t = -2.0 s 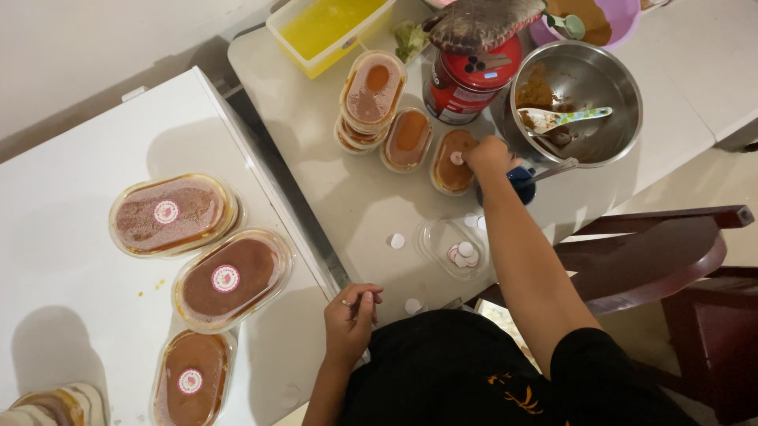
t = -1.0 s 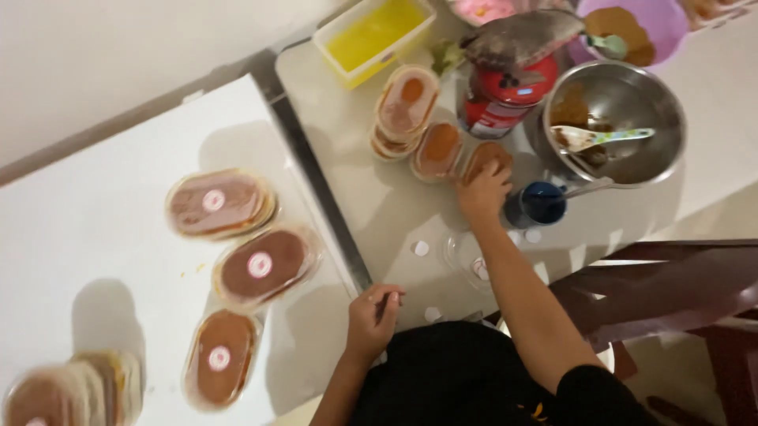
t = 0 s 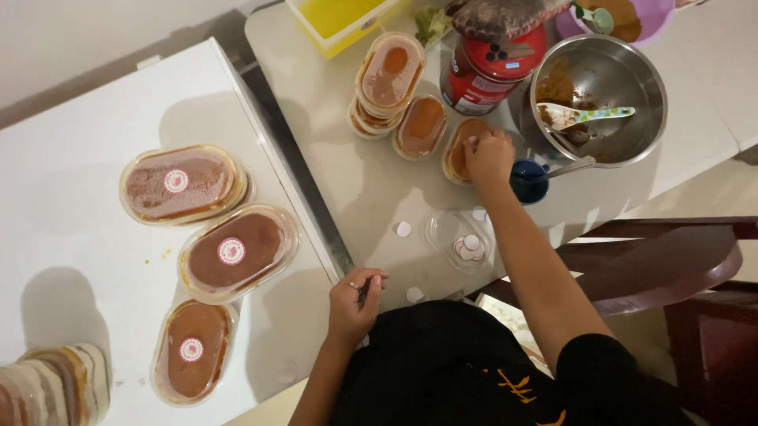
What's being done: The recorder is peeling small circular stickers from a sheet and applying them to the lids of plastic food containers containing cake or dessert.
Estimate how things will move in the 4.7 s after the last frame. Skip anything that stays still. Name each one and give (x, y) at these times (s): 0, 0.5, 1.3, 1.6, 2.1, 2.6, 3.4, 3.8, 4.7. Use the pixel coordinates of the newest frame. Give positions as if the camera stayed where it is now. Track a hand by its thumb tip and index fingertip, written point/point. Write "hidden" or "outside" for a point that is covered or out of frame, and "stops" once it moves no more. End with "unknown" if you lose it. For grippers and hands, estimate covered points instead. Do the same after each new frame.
oval dessert container with orange-brown topping: (467, 149) (467, 149) (467, 149) (467, 149) (467, 149) (467, 149) (479, 139) (469, 147) (465, 152)
left hand: (376, 277)/(383, 276) (376, 276)/(382, 276) (376, 276)/(383, 275) (378, 275)/(384, 274) (380, 275)/(386, 273) (382, 275)/(388, 273) (387, 276)/(391, 273) (385, 273)/(390, 271) (401, 255)/(406, 253)
right hand: (470, 138)/(480, 141) (480, 137)/(487, 137) (467, 158)/(473, 148) (470, 164)/(470, 145) (447, 172)/(468, 143) (447, 176)/(466, 141) (459, 131)/(506, 137) (459, 142)/(488, 139) (464, 146)/(473, 148)

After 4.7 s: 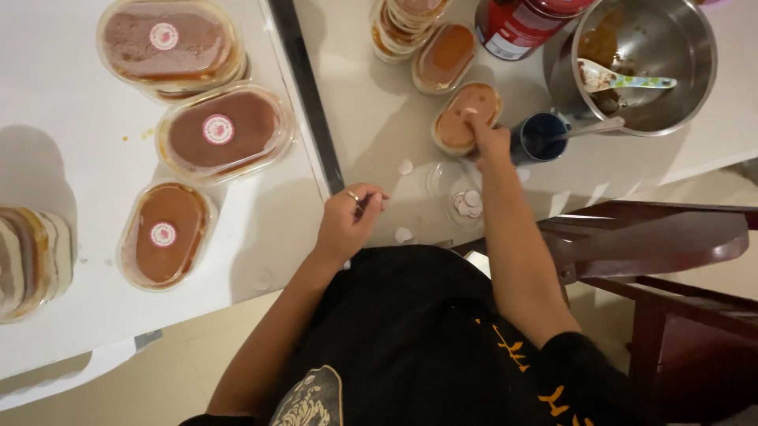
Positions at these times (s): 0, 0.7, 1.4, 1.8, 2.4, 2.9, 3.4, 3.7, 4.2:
oval dessert container with orange-brown topping: (467, 117) (414, 198) (124, 250) (130, 245) (104, 244) stops
oval dessert container with fogged lid: (417, 7) (417, 7) (417, 7) (417, 7) (417, 7) (417, 7) outside outside (448, 64)
round pink and white sticker: (470, 114) (413, 197) (146, 240) (134, 241) (101, 246) stops
left hand: (379, 198)/(385, 198) (414, 199)/(390, 174) (127, 242)/(113, 216) (122, 244)/(123, 213) (156, 301)/(142, 293) (372, 208)/(368, 185) (361, 182)/(357, 158) (364, 179)/(359, 153) (364, 178)/(358, 152)
right hand: (467, 112)/(476, 118) (442, 197)/(432, 185) (425, 201)/(404, 197) (463, 196)/(453, 191) (442, 119)/(444, 120) (452, 67)/(475, 68) (437, 28)/(439, 42) (432, 10)/(448, 21) (463, 83)/(483, 75)

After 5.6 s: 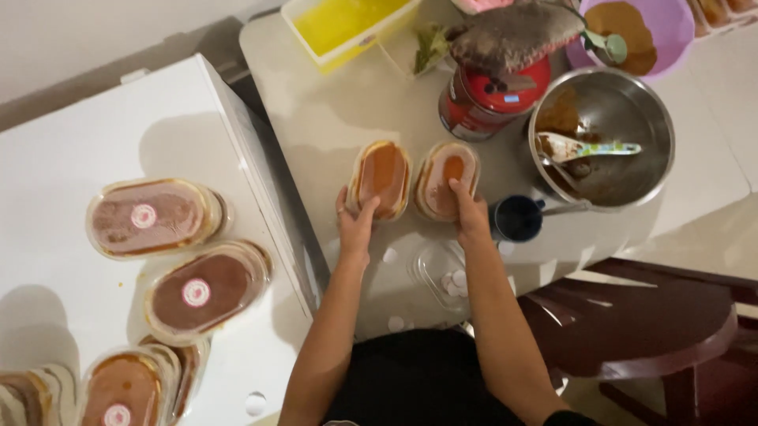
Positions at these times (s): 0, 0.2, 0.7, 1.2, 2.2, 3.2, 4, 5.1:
stacked oval containers with glossy caramel topping: (381, 180) (384, 192) (396, 198) stops
oval dessert container with caramel patch: (436, 211) (432, 211) (449, 227) stops
round pink and white sticker: hidden hidden hidden hidden hidden (466, 264) hidden (478, 304)
clear plastic lid holding stickers: (442, 273) (442, 273) (442, 273) (442, 273) (442, 273) (442, 273) (458, 278) hidden
left hand: (375, 199)/(346, 186) (376, 211)/(342, 203) (416, 341)/(404, 289) outside/(322, 413) (384, 371)/(399, 348) (387, 334)/(400, 319) (400, 329)/(410, 315) (467, 318)/(471, 308)
right hand: (455, 181)/(455, 178) (448, 178)/(450, 174) (439, 298)/(451, 252) outside/(496, 407) (470, 263)/(469, 256) (461, 268)/(467, 264) (465, 264)/(462, 250) (478, 301)/(478, 297)

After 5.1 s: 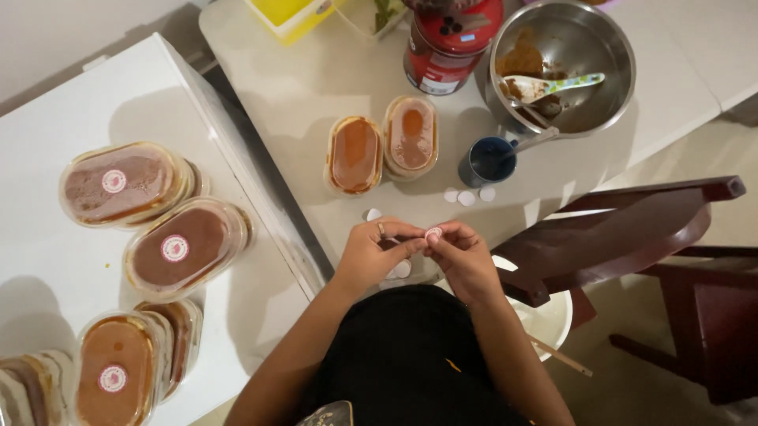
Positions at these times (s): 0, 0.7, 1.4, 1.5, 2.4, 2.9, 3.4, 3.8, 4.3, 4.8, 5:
round pink and white sticker: (434, 235) (443, 229) (444, 239) (443, 239) (441, 240) (437, 220) (438, 220) (440, 220) (432, 224) (424, 237) (426, 233)
right hand: (437, 237)/(436, 233) (450, 232)/(448, 228) (446, 238)/(448, 236) (446, 241)/(448, 239) (451, 247)/(452, 242) (439, 223)/(451, 212) (440, 228)/(440, 219) (442, 229)/(442, 219) (439, 234)/(436, 226) (431, 247)/(421, 236) (440, 242)/(429, 233)

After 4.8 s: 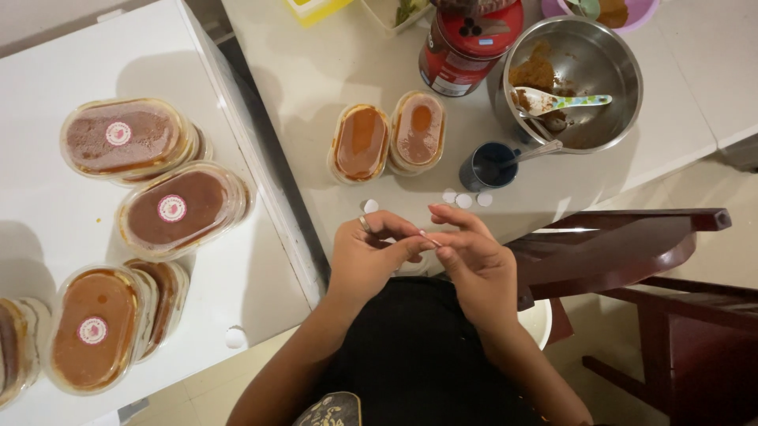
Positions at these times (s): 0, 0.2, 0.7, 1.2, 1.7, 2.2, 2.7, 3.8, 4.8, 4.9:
round pink and white sticker: (430, 238) (433, 234) (432, 227) (432, 230) (435, 229) (432, 223) (425, 220) (422, 223) (478, 205) (463, 185)
round white sticker backing: hidden hidden hidden hidden hidden hidden hidden (417, 241) (374, 231) (352, 237)
left hand: (424, 241)/(416, 236) (427, 241)/(420, 236) (431, 241)/(425, 231) (430, 241)/(429, 233) (432, 247)/(432, 235) (425, 242)/(423, 238) (418, 238)/(421, 233) (410, 239)/(410, 234) (369, 243)/(366, 237) (348, 247)/(343, 242)
right hand: (436, 249)/(427, 236) (445, 245)/(435, 235) (446, 246)/(436, 230) (446, 249)/(436, 231) (445, 252)/(437, 230) (433, 257)/(434, 225) (440, 252)/(429, 221) (421, 265)/(416, 226) (490, 204)/(487, 190) (476, 183)/(481, 167)

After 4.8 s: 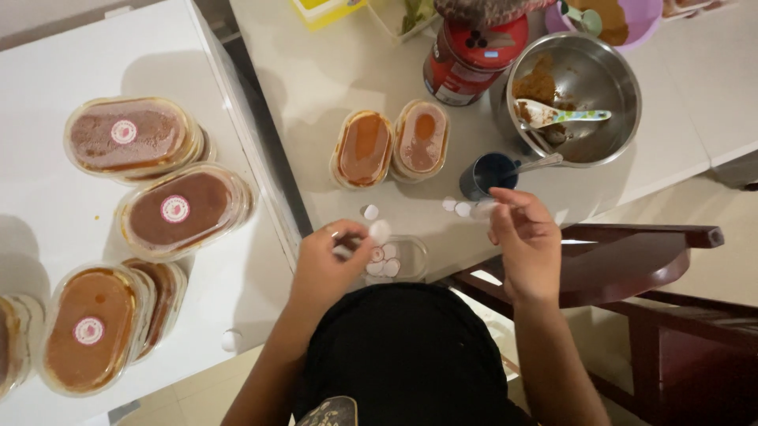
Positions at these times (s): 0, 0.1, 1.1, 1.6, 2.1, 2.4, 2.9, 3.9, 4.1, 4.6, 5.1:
round pink and white sticker: (483, 209) (468, 189) (425, 139) stops
round white sticker backing: (379, 232) (355, 237) (339, 245) (339, 245) (340, 244) (341, 243) (343, 242) (427, 232) stops
left hand: (373, 244)/(371, 238) (352, 248)/(346, 242) (337, 258)/(331, 255) (336, 258)/(331, 254) (336, 256)/(331, 252) (338, 256)/(333, 251) (342, 257)/(338, 253) (417, 190)/(421, 160) (415, 188)/(420, 158) (421, 186)/(425, 155) (393, 237)/(379, 206)
right hand: (495, 208)/(493, 194) (482, 187)/(487, 172) (430, 141)/(432, 138) (421, 149)/(427, 147) (426, 169)/(424, 151) (431, 159)/(429, 133) (421, 201)/(423, 138) (442, 176)/(422, 147) (440, 180)/(423, 146) (440, 183)/(430, 144) (451, 188)/(459, 155)

